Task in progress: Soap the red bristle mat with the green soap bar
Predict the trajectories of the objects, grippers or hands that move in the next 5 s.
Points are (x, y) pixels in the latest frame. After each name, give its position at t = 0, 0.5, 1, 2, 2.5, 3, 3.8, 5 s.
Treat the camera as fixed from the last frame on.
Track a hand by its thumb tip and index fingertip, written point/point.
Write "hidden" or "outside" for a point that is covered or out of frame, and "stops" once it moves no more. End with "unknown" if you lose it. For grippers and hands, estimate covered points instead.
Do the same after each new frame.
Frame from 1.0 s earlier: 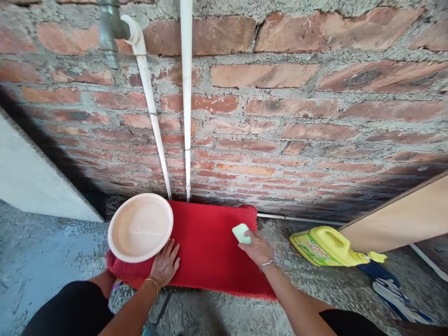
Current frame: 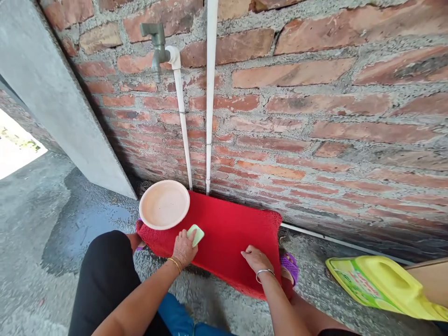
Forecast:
pale green soap bar: (195, 235) (214, 240) (212, 234) (198, 218) (195, 208) (207, 203) (198, 200) (193, 222)
left hand: (194, 246)/(195, 230) (209, 246)/(209, 232) (212, 242)/(209, 226) (204, 225)/(198, 215) (202, 213)/(195, 205) (213, 211)/(207, 202) (206, 205)/(199, 198) (200, 229)/(195, 219)
right hand: (243, 251)/(245, 257) (244, 252)/(245, 256) (245, 252)/(246, 258) (246, 251)/(246, 258) (246, 249)/(247, 258) (249, 243)/(253, 242) (249, 242)/(256, 236) (249, 241)/(255, 236)

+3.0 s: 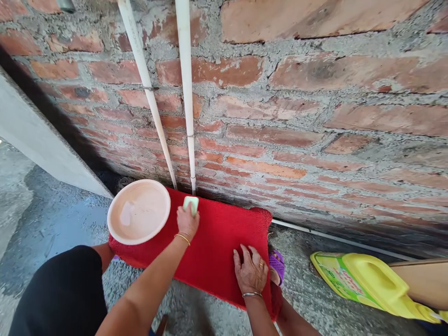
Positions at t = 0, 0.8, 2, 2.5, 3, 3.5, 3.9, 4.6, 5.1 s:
pale green soap bar: (190, 205) (180, 202) (174, 229) (179, 245) (198, 264) (207, 282) (170, 238) (201, 245) (197, 276)
left hand: (197, 214)/(191, 204) (189, 207)/(182, 199) (181, 237)/(176, 225) (183, 258)/(180, 242) (197, 279)/(196, 259) (201, 292)/(201, 269) (175, 245)/(168, 232) (202, 259)/(198, 241) (188, 284)/(197, 268)
right hand: (237, 251)/(241, 248) (237, 249)/(244, 241) (236, 249)/(243, 241) (236, 249)/(243, 241) (236, 248)/(243, 241) (235, 248)/(243, 241) (236, 248)/(243, 241) (237, 249)/(243, 241) (194, 268)/(194, 264)

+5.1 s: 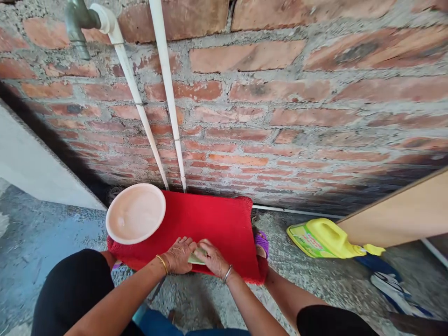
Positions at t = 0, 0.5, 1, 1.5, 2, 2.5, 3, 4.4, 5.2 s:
pale green soap bar: (197, 258) (190, 274) (192, 238) (195, 245) (220, 240) (234, 236) (185, 222) (198, 211) (213, 210)
left hand: (190, 266)/(196, 252) (184, 285)/(192, 266) (169, 242)/(172, 230) stops
right hand: (194, 251)/(193, 249) (188, 290)/(191, 272) (190, 252)/(193, 239) (192, 259)/(197, 243) (208, 249)/(211, 239) (229, 243)/(236, 236) (183, 233)/(186, 221) (194, 219)/(199, 212) (208, 216)/(215, 211)

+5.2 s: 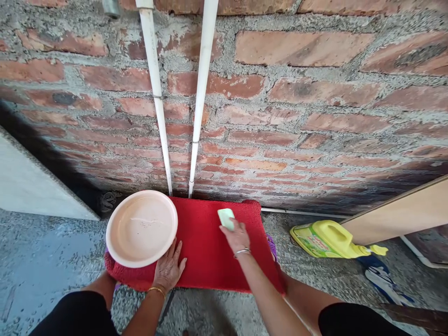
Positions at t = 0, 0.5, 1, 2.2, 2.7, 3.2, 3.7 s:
pale green soap bar: (227, 219) (220, 212) (201, 208) (249, 216) (269, 218) (249, 239) (296, 282)
right hand: (223, 227)/(228, 220) (218, 222)/(222, 213) (199, 217)/(203, 209) (248, 225)/(250, 217) (266, 222)/(267, 222) (241, 249)/(246, 242) (285, 285)/(299, 281)

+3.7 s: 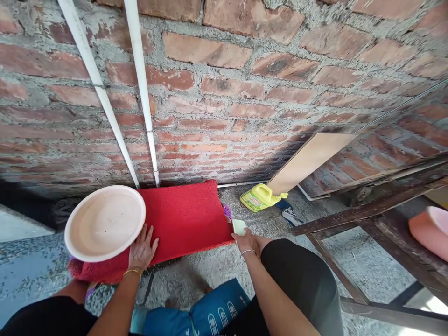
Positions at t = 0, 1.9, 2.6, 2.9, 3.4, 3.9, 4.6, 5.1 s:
pale green soap bar: (239, 228) (204, 203) (191, 198) (166, 203) (167, 200) (209, 192) (192, 186) (151, 192)
right hand: (233, 232)/(242, 227) (191, 210)/(197, 204) (188, 206)/(195, 199) (165, 213)/(168, 202) (165, 209)/(169, 199) (203, 195)/(210, 192) (191, 192)/(195, 186) (149, 200)/(152, 193)

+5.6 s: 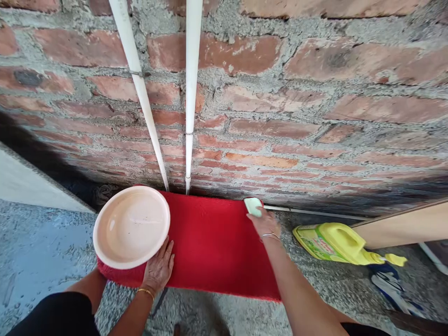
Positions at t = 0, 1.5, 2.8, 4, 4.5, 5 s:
pale green soap bar: (253, 207) (260, 214) (189, 240) (227, 275) (194, 252) (275, 258)
left hand: (171, 254)/(173, 240) (170, 254)/(173, 241) (145, 273)/(144, 253) (149, 270)/(151, 260) (168, 277)/(160, 257) (168, 276)/(161, 260)
right hand: (250, 213)/(257, 208) (253, 219)/(261, 218) (179, 247)/(191, 243) (226, 296)/(230, 288) (192, 272)/(196, 259) (273, 272)/(275, 266)

